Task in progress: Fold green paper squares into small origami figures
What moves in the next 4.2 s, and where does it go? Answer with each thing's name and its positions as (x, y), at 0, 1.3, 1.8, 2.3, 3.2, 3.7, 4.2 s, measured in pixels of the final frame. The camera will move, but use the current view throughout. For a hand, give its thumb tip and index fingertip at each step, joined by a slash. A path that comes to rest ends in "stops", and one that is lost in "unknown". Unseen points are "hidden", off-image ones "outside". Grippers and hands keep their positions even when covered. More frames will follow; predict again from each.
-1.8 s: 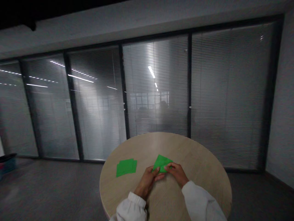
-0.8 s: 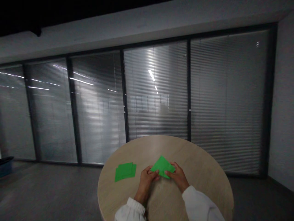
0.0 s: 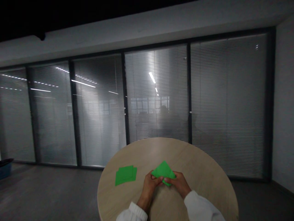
left hand: (165, 178)/(162, 174) (160, 172)/(159, 178) (156, 169)/(158, 173) unknown

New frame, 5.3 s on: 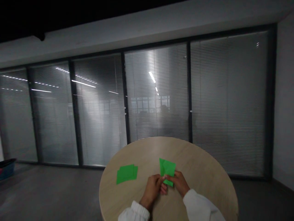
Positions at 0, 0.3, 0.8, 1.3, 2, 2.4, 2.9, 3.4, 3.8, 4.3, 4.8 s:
folded green origami paper: (167, 171) (167, 170) (165, 175) (163, 179) (164, 180) (161, 182) (161, 183) (161, 182) stops
left hand: (166, 176)/(166, 183) (165, 175)/(165, 184) (162, 172)/(160, 181) (158, 169)/(159, 176) (159, 170)/(162, 176) (157, 169)/(160, 175) (161, 171)/(159, 171) (164, 175)/(161, 173) (164, 176)/(161, 176) stops
right hand: (164, 176)/(165, 179) (164, 175)/(165, 178) (162, 180)/(162, 180) (160, 185)/(160, 183) (165, 174)/(163, 173) (165, 176)/(161, 173) (165, 179)/(159, 176) (162, 180)/(163, 182) (163, 178)/(164, 181) stops

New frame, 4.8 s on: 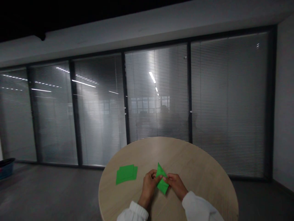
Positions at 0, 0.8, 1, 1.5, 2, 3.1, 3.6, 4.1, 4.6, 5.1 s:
folded green origami paper: (162, 180) (165, 186) (166, 187) (167, 189) (168, 190) (166, 187) (167, 186) (165, 185) (165, 184) (163, 182)
left hand: (164, 176)/(161, 175) (165, 184)/(166, 182) (166, 185)/(168, 182) (167, 187)/(169, 183) (167, 190)/(170, 184) (169, 184)/(168, 183) (168, 187)/(168, 186) (168, 187)/(166, 184) (168, 182)/(166, 185) (166, 178)/(165, 184)
right hand: (163, 177)/(164, 183) (165, 174)/(165, 175) (166, 173)/(166, 175) (167, 172)/(167, 174) (168, 171)/(168, 173) (167, 172)/(166, 173) (167, 172)/(166, 173) (165, 174)/(166, 178) stops

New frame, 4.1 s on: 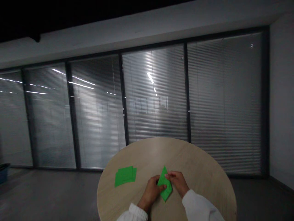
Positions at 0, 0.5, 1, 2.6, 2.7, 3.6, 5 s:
folded green origami paper: (165, 185) (165, 185) (163, 182) (161, 179) (160, 179) (158, 189) (158, 194)
left hand: (167, 187)/(166, 185) (167, 182)/(166, 186) (166, 179)/(164, 185) (163, 177)/(160, 183) (162, 176)/(160, 183) (165, 179)/(161, 178) (157, 171)/(158, 178)
right hand: (164, 175)/(165, 179) (164, 175)/(164, 179) (164, 176)/(165, 179) (163, 179)/(163, 182) (163, 178)/(163, 182) (161, 187)/(164, 188) (161, 188)/(163, 190)

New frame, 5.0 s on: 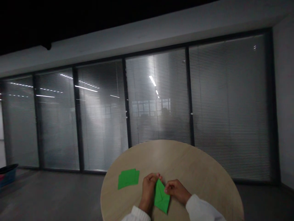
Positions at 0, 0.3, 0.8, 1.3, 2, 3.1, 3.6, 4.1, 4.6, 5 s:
folded green origami paper: (161, 197) (161, 194) (163, 188) (168, 184) (170, 188) (169, 173) (168, 173) (167, 171) (165, 173) (164, 176)
left hand: (160, 174)/(162, 181) (158, 173)/(160, 179) (155, 171)/(157, 175) (159, 173)/(160, 179) (169, 184)/(166, 191) (165, 178)/(164, 185) (168, 182)/(167, 186) unknown
right hand: (164, 191)/(166, 194) (164, 188)/(165, 190) (167, 181)/(168, 185) (170, 175)/(171, 179) (168, 176)/(168, 179) (170, 176)/(174, 168) (167, 180)/(171, 171) (171, 173)/(173, 171) (169, 176)/(170, 174) (170, 175)/(169, 167)

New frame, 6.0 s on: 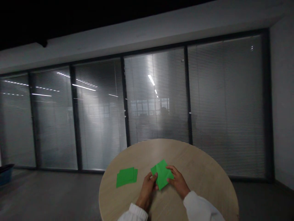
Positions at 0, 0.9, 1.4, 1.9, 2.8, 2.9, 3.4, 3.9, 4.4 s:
folded green origami paper: (162, 174) (163, 181) (162, 180) (165, 188) (163, 187) (163, 187) (165, 191) (162, 188) (164, 192)
left hand: (159, 173)/(160, 174) (163, 178)/(162, 179) (161, 175)/(161, 174) (164, 180)/(164, 184) (162, 177)/(162, 183) (162, 177)/(162, 183) (163, 178)/(163, 186) (160, 174)/(162, 182) (165, 179)/(165, 182)
right hand: (166, 179)/(166, 169) (167, 173)/(169, 176) (166, 175)/(164, 175) (165, 178)/(165, 175) (165, 177)/(163, 177) (164, 178)/(163, 178) (164, 176)/(162, 178) (163, 181)/(159, 178) (162, 182)/(164, 184)

